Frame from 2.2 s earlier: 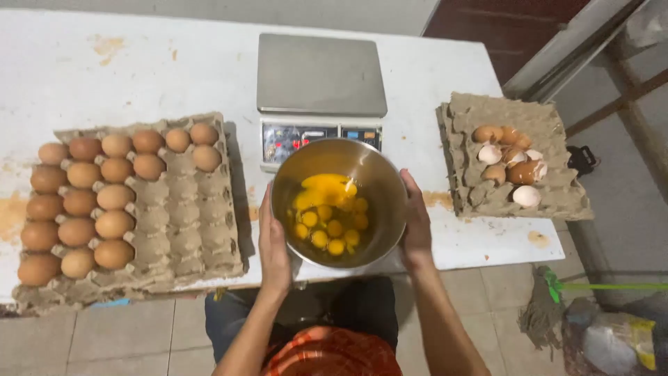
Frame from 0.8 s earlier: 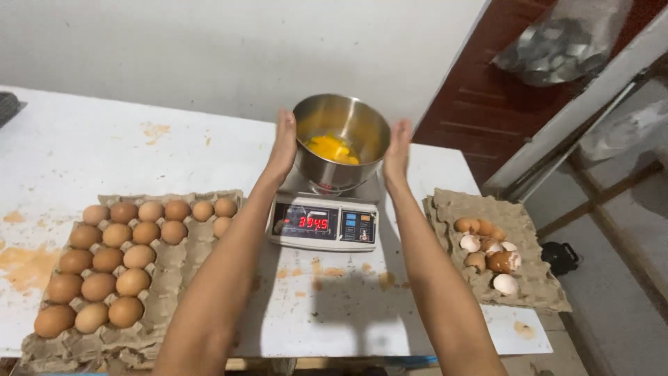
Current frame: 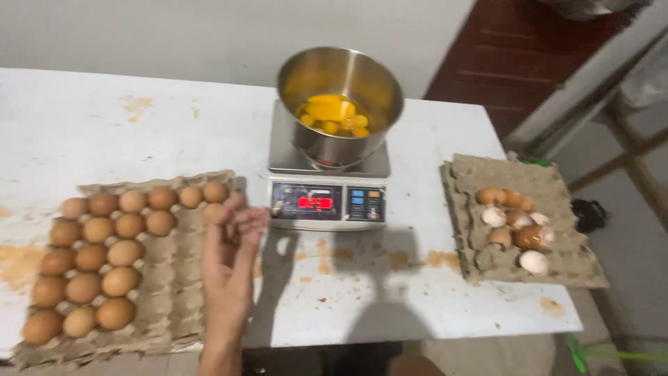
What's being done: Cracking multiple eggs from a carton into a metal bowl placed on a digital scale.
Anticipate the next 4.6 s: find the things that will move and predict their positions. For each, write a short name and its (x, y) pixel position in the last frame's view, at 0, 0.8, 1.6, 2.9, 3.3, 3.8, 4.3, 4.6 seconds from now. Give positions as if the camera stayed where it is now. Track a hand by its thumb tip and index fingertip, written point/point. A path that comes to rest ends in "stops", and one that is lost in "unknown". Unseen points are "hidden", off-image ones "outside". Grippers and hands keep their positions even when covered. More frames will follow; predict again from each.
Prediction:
stainless steel mixing bowl: (339, 106) (339, 106) (339, 106) (347, 279) (360, 282) (346, 288) (340, 299) (340, 299)
light brown egg: (120, 281) (120, 281) (120, 281) (120, 281) (120, 281) (120, 278) (384, 339) (440, 309)
left hand: (255, 229)/(243, 197) (295, 305)/(294, 285) (302, 310)/(302, 291) (290, 340)/(294, 328) (120, 294)/(94, 285) (135, 283)/(97, 281) (393, 367)/(390, 307) (369, 307)/(362, 271)

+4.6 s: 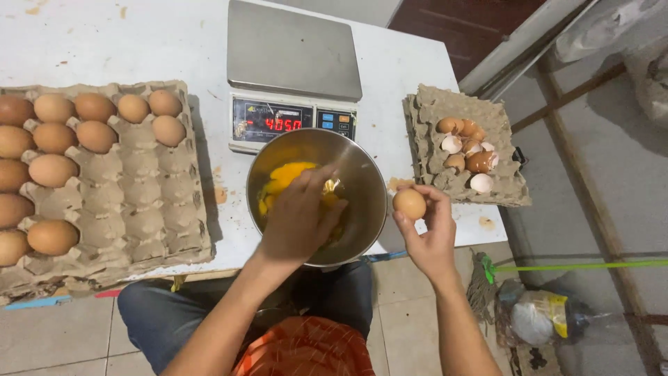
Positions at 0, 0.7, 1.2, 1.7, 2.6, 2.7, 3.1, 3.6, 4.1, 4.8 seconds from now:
light brown egg: (409, 205) (350, 176) (320, 169) (329, 173) (325, 181) stops
left hand: (346, 204)/(340, 168) (334, 194)/(347, 156) (323, 185)/(323, 149) (325, 184)/(329, 158) (248, 152)/(250, 150) (227, 151)/(227, 149) (303, 172)/(298, 132) (222, 141)/(221, 131) (215, 165)/(209, 95) (330, 192)/(329, 161)
right hand: (397, 212)/(419, 187) (349, 173)/(339, 154) (336, 163)/(323, 154) (321, 197)/(321, 157) (321, 200)/(320, 165) (320, 201)/(319, 165) (325, 197)/(323, 161) (326, 195)/(324, 160) (326, 193)/(324, 158) (331, 198)/(327, 163)

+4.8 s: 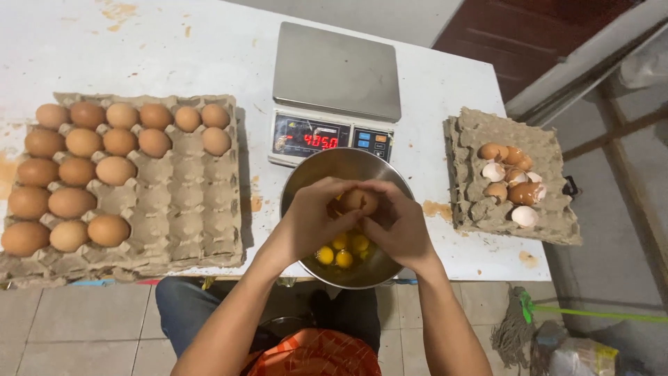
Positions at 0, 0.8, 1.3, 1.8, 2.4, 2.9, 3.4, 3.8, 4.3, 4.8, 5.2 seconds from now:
light brown egg: (360, 202) (368, 200) (372, 190) (386, 202) (367, 205) (372, 198) (521, 163) (520, 171) (518, 181) stops
brown egg: (155, 142) (155, 142) (155, 142) (155, 142) (155, 142) (155, 142) (155, 142) (155, 142) (153, 140) (258, 161) (443, 220)
left hand: (360, 215)/(362, 184) (358, 214)/(364, 186) (364, 201)/(365, 171) (369, 212)/(381, 202) (353, 220)/(374, 201) (357, 196)/(360, 165) (295, 197)/(299, 177) (194, 226)/(200, 215) (161, 151)/(168, 135) (264, 188)/(259, 144) (388, 233)/(381, 185)
right hand: (361, 220)/(360, 185) (394, 199)/(375, 177) (399, 192)/(391, 178) (374, 191)/(392, 169) (369, 201)/(383, 167) (355, 206)/(375, 176) (499, 155)/(520, 152) (515, 170)/(507, 153) (459, 178)/(472, 165) (442, 219)/(452, 195) (432, 230)/(451, 198)

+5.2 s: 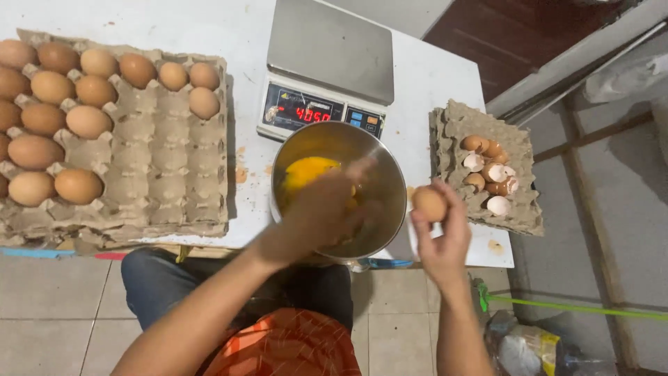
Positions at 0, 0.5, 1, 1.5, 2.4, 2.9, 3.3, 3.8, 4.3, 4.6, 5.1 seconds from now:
brown egg: (429, 204) (432, 191) (366, 165) (346, 165) (345, 173) (346, 171) (359, 168) (359, 172) stops
left hand: (376, 214)/(372, 166) (356, 181)/(355, 155) (357, 182)/(376, 140) (345, 176)/(352, 146) (343, 186)/(350, 161) (337, 184)/(347, 161) (339, 176)/(354, 155) (338, 175)/(354, 157) (344, 178)/(361, 168) (345, 189)/(366, 174) (336, 190)/(371, 172)
right hand: (417, 213)/(437, 183) (414, 196)/(428, 170) (369, 167)/(369, 152) (339, 175)/(345, 146) (341, 178)/(340, 156) (345, 177)/(345, 155) (384, 166)/(365, 145) (385, 164)/(363, 154) (354, 170)/(365, 141) (355, 176)/(363, 145) (356, 176)/(366, 147)

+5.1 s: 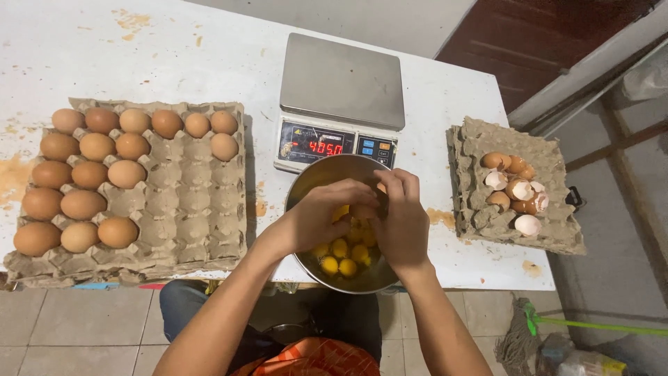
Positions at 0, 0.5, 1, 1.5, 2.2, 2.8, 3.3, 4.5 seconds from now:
brown egg: (368, 204) (368, 204) (375, 189) (364, 198) (533, 218) (530, 224) stops
pale brown egg: (223, 146) (223, 146) (223, 146) (223, 146) (223, 146) (225, 145) (312, 166) (388, 204)
left hand: (348, 219)/(381, 201) (347, 215)/(379, 201) (349, 198)/(363, 170) (354, 209)/(367, 170) (347, 191)/(357, 168) (243, 154)/(223, 140) (310, 181)/(298, 147) (367, 221)/(384, 189)
right hand: (369, 203)/(377, 174) (366, 204)/(375, 174) (376, 197)/(391, 168) (354, 214)/(368, 164) (528, 215)/(557, 213) (447, 196)/(455, 181) (403, 219)/(408, 196) (379, 207)/(377, 181)

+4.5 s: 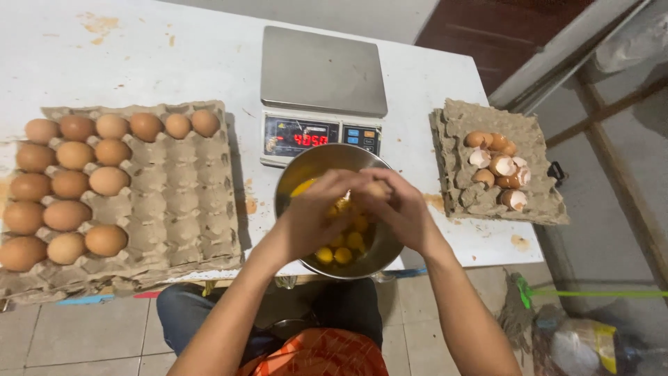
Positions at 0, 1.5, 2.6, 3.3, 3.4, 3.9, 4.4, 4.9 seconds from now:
pale brown egg: (375, 192) (358, 191) (356, 202) (357, 206) (357, 206) (355, 186) (367, 205) (497, 189)
left hand: (355, 210)/(369, 178) (335, 202)/(352, 175) (354, 212)/(359, 197) (342, 225)/(365, 200) (342, 224)/(364, 199) (332, 192)/(335, 164) (340, 188)/(343, 162) (187, 134)/(201, 111)
right hand: (366, 196)/(362, 170) (383, 187)/(364, 173) (358, 199)/(368, 167) (367, 201)/(367, 167) (368, 201)/(368, 167) (366, 198)/(373, 171) (355, 214)/(356, 173) (481, 182)/(488, 176)

